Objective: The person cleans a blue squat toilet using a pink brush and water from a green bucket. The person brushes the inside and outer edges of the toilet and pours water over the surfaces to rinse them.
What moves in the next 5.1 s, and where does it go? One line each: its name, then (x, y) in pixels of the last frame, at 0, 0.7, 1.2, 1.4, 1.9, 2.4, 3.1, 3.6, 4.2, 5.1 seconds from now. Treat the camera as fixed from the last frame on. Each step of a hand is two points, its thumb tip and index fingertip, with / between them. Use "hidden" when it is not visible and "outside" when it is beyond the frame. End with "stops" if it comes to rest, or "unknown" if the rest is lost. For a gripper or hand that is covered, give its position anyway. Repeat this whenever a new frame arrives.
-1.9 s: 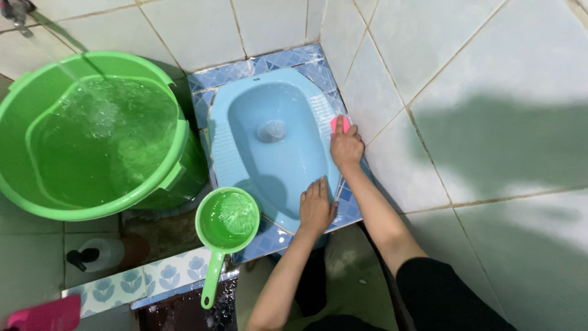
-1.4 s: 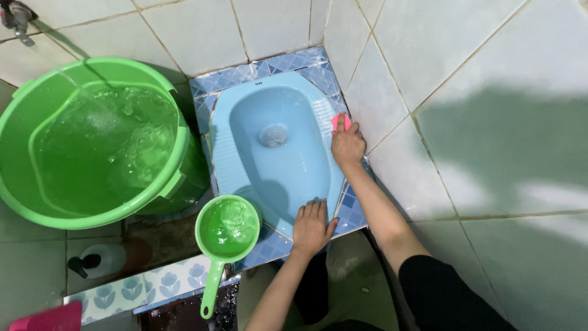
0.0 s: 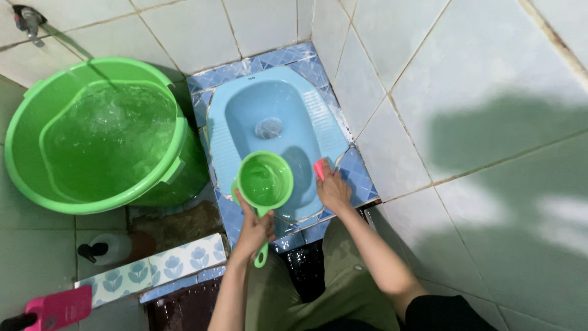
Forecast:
green plastic water dipper: (265, 185) (260, 167) (270, 145) (272, 128) (272, 110) (263, 122) (264, 120) (283, 103) (264, 129) (246, 150)
pink scrub brush: (321, 169) (324, 182) (306, 88) (322, 140) (325, 129) (306, 82) (301, 95) (301, 88) (301, 80) (326, 130)
left hand: (271, 214)/(236, 191) (272, 195)/(247, 174) (277, 172)/(242, 149) (286, 159)/(256, 126) (285, 143)/(255, 113) (271, 146)/(236, 127) (271, 147)/(237, 123) (294, 141)/(274, 101) (270, 156)/(238, 134) (253, 180)/(225, 155)
right hand: (317, 179)/(326, 158) (326, 194)/(315, 174) (303, 96)/(299, 83) (318, 145)/(315, 129) (322, 138)/(321, 124) (302, 88)/(303, 74) (298, 104)/(296, 91) (299, 110)/(300, 95) (296, 88)/(298, 77) (316, 135)/(324, 120)

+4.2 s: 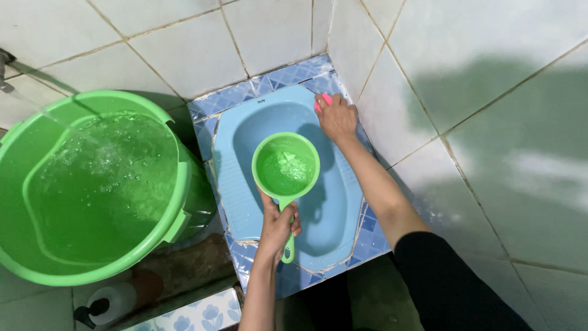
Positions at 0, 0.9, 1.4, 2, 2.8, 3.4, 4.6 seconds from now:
green plastic water dipper: (286, 171) (266, 197) (261, 227) (262, 240) (289, 204) (315, 122) (272, 185)
pink scrub brush: (323, 103) (353, 160) (361, 151) (359, 163) (342, 153) hidden (347, 129)
left hand: (294, 206)/(256, 177) (276, 236)/(241, 203) (271, 268)/(243, 234) (273, 282)/(244, 247) (294, 244)/(250, 207) (309, 176)/(324, 139) (282, 225)/(242, 193)
right hand: (318, 112)/(320, 99) (342, 166)/(350, 148) (353, 162)/(363, 146) (353, 170)/(360, 152) (338, 164)/(340, 149) (316, 130)/(318, 119) (340, 139)/(346, 122)

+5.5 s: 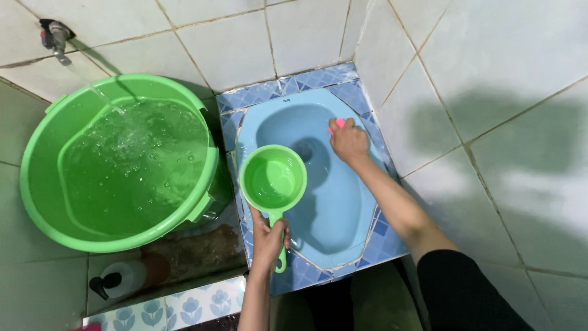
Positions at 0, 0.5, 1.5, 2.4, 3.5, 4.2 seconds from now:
green plastic water dipper: (273, 183) (275, 185) (264, 207) (266, 238) (258, 276) (258, 276)
pink scrub brush: (338, 125) (360, 111) (369, 151) (368, 210) (419, 210) (400, 233)
left hand: (284, 222)/(250, 187) (284, 227)/(249, 192) (276, 250)/(238, 215) (282, 283)/(250, 255) (358, 278)/(354, 260) (349, 263)/(334, 254)
right hand: (334, 137)/(335, 124) (352, 118)/(358, 107) (361, 162)/(367, 146) (361, 224)/(369, 207) (409, 205)/(413, 195) (390, 229)/(391, 210)

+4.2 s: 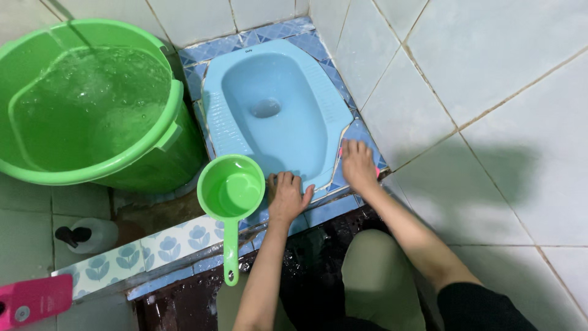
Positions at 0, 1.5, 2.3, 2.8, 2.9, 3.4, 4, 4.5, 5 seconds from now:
pink scrub brush: (356, 159) (299, 210) (376, 172) (374, 181) (351, 193) (337, 197) (355, 194) (358, 190) (368, 183)
left hand: (313, 187)/(299, 183) (279, 194)/(284, 181) (306, 206)/(303, 188) (315, 207)/(307, 184) stops
right hand: (348, 157)/(347, 140) (285, 207)/(287, 188) (368, 176)/(380, 162) (367, 181)/(386, 175) (341, 193)/(360, 187) (330, 197)/(346, 189) (362, 185)/(374, 187) (368, 183)/(374, 187) (375, 177)/(383, 181)

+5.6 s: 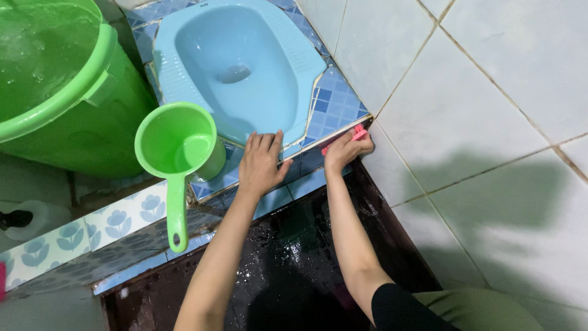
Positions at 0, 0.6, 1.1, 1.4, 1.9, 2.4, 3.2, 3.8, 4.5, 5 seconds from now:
pink scrub brush: (348, 139) (336, 143) (301, 158) (339, 141) (323, 144) (281, 165) (302, 157) (227, 208) (335, 148) (266, 183)
left hand: (290, 162)/(280, 130) (263, 173)/(267, 152) (232, 196)/(236, 173) (220, 202)/(224, 181) (199, 229)/(187, 216) (176, 226)/(153, 224) (147, 231)/(95, 241) (186, 224)/(181, 202) (189, 226)/(195, 198) (188, 226)/(196, 201)
right hand: (352, 131)/(364, 134) (332, 139)/(349, 138) (298, 155)/(313, 149) (330, 138)/(351, 137) (314, 145)/(333, 141) (273, 164)/(279, 162) (292, 159)/(317, 152) (222, 216)/(226, 205) (331, 149)/(355, 144) (260, 184)/(273, 180)

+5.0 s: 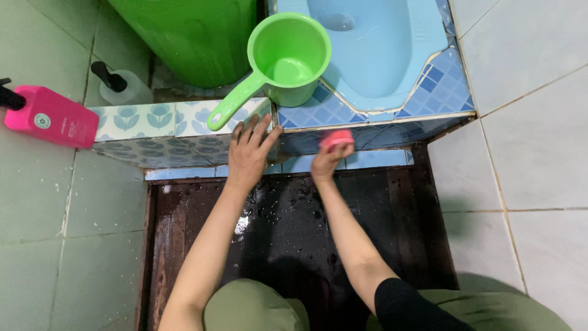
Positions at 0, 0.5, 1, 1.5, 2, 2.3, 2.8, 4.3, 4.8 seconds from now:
pink scrub brush: (337, 141) (294, 147) (351, 158) (289, 167) (367, 156) (379, 157) (339, 157) (382, 132) (387, 125)
left hand: (260, 146)/(279, 126) (270, 145)/(279, 124) (260, 145)/(280, 122) (268, 142)/(282, 124) (278, 139)/(283, 122) (277, 140)/(283, 121) (279, 139)/(286, 119) stops
right hand: (328, 140)/(348, 141) (277, 149)/(303, 147) (347, 169)/(345, 154) (290, 175)/(292, 168) (359, 162)/(367, 148) (373, 162)/(379, 150) (335, 160)/(348, 150) (380, 132)/(403, 138) (379, 124)/(407, 131)

